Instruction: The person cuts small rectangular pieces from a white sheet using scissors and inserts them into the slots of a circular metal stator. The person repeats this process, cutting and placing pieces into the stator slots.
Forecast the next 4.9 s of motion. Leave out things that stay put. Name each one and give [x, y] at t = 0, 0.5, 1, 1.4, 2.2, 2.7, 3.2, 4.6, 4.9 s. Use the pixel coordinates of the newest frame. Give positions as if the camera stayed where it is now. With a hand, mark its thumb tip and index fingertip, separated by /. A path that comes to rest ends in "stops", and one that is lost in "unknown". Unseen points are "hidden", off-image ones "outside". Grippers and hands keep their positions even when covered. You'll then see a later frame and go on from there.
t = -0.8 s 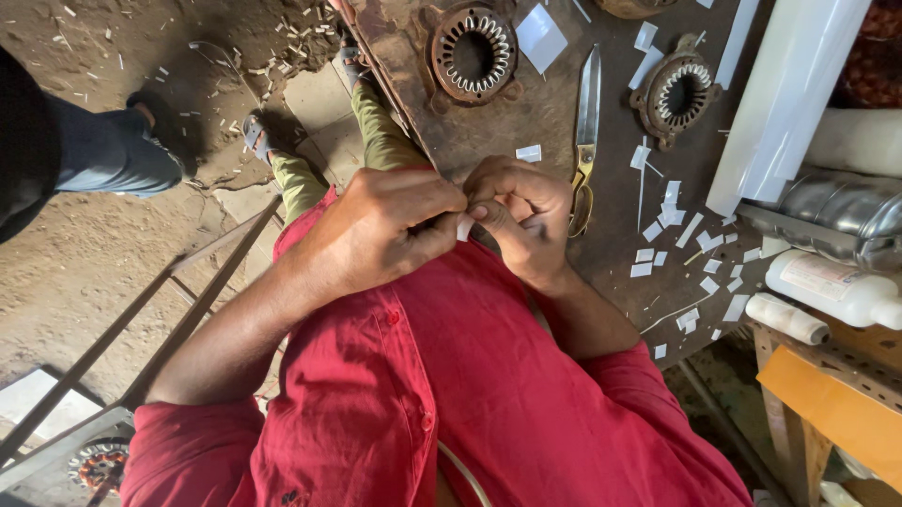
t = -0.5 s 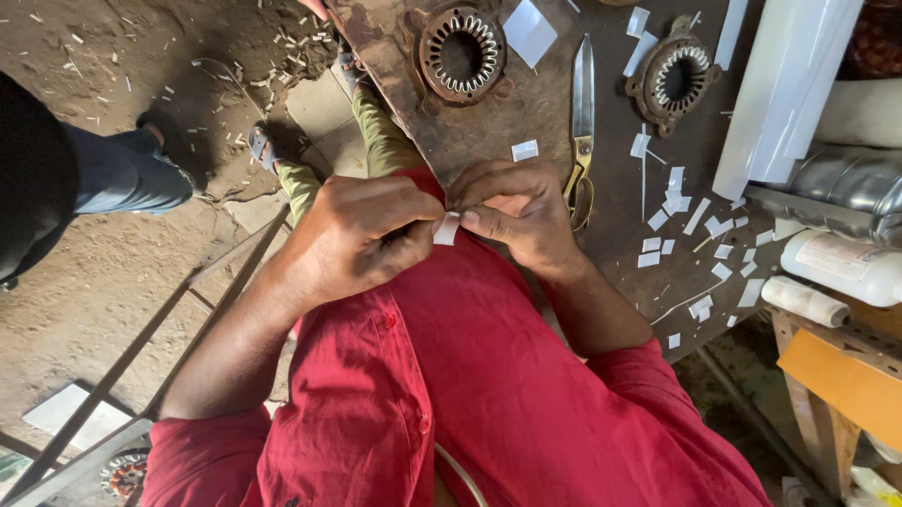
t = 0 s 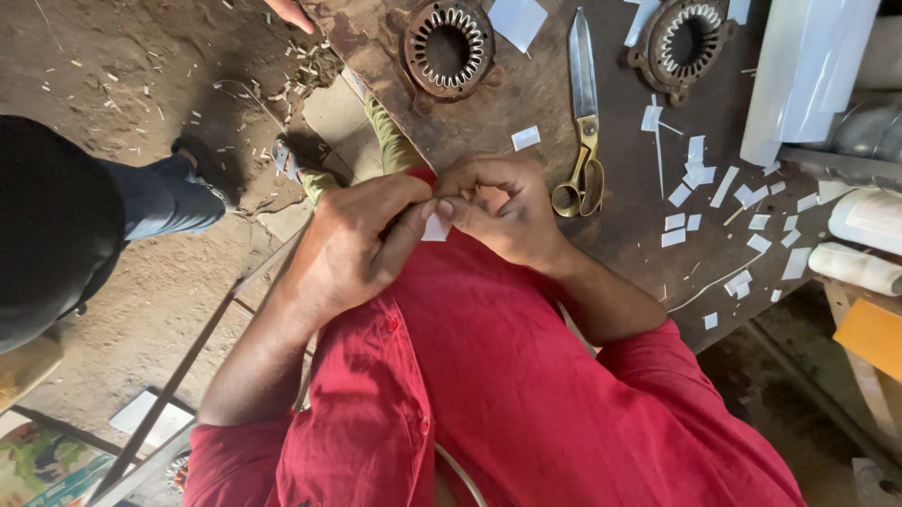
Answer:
larger white insulation paper piece: [435, 227] [435, 217] [438, 212] [433, 212] [429, 205] [463, 185] [474, 200] [447, 118] [450, 115]
small white rectangular paper piece: [526, 138] [526, 138] [526, 138] [526, 138] [526, 138] [526, 138] [526, 138] [455, 169] [512, 159]
left hand: [424, 213]/[428, 200] [418, 206]/[423, 195] [421, 205]/[428, 191] [423, 202]/[427, 193] [422, 199]/[429, 190] [410, 188]/[407, 171] [439, 203]/[440, 197] [433, 122]/[434, 90] [439, 117]/[439, 88]
right hand: [440, 212]/[440, 207] [439, 204]/[442, 200] [451, 197]/[442, 191] [446, 198]/[444, 199] [450, 199]/[454, 191] [496, 177]/[502, 173] [466, 208]/[473, 197] [456, 207]/[448, 190] [455, 196]/[461, 175]

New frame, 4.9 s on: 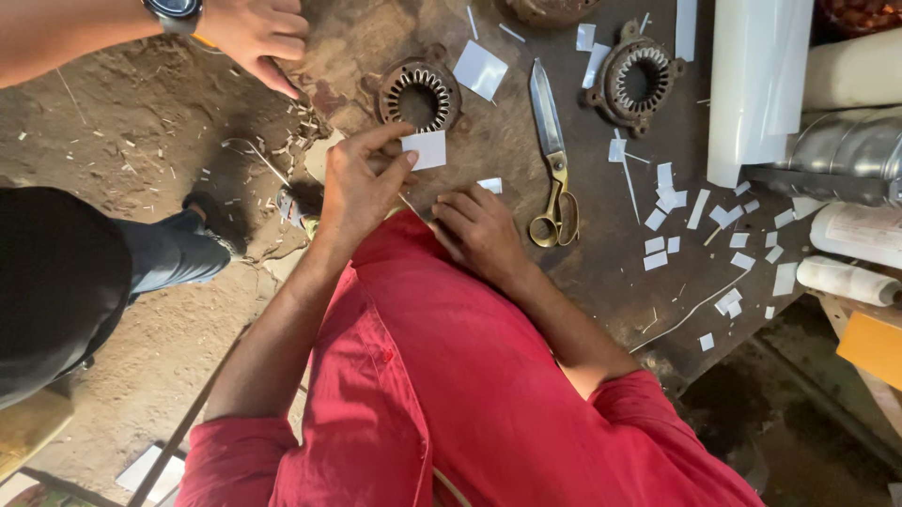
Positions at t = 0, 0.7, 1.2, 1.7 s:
larger white insulation paper piece: [424, 149] [415, 141] [431, 144] [459, 136]
small white rectangular paper piece: [489, 186] [472, 181] [465, 181] [453, 154]
left hand: [413, 152]/[412, 126] [404, 153]/[403, 124] [417, 154]/[418, 121] [445, 162]/[454, 127]
right hand: [436, 223]/[438, 203] [479, 188]/[473, 171] [463, 178]/[470, 164] [465, 153]/[471, 139]

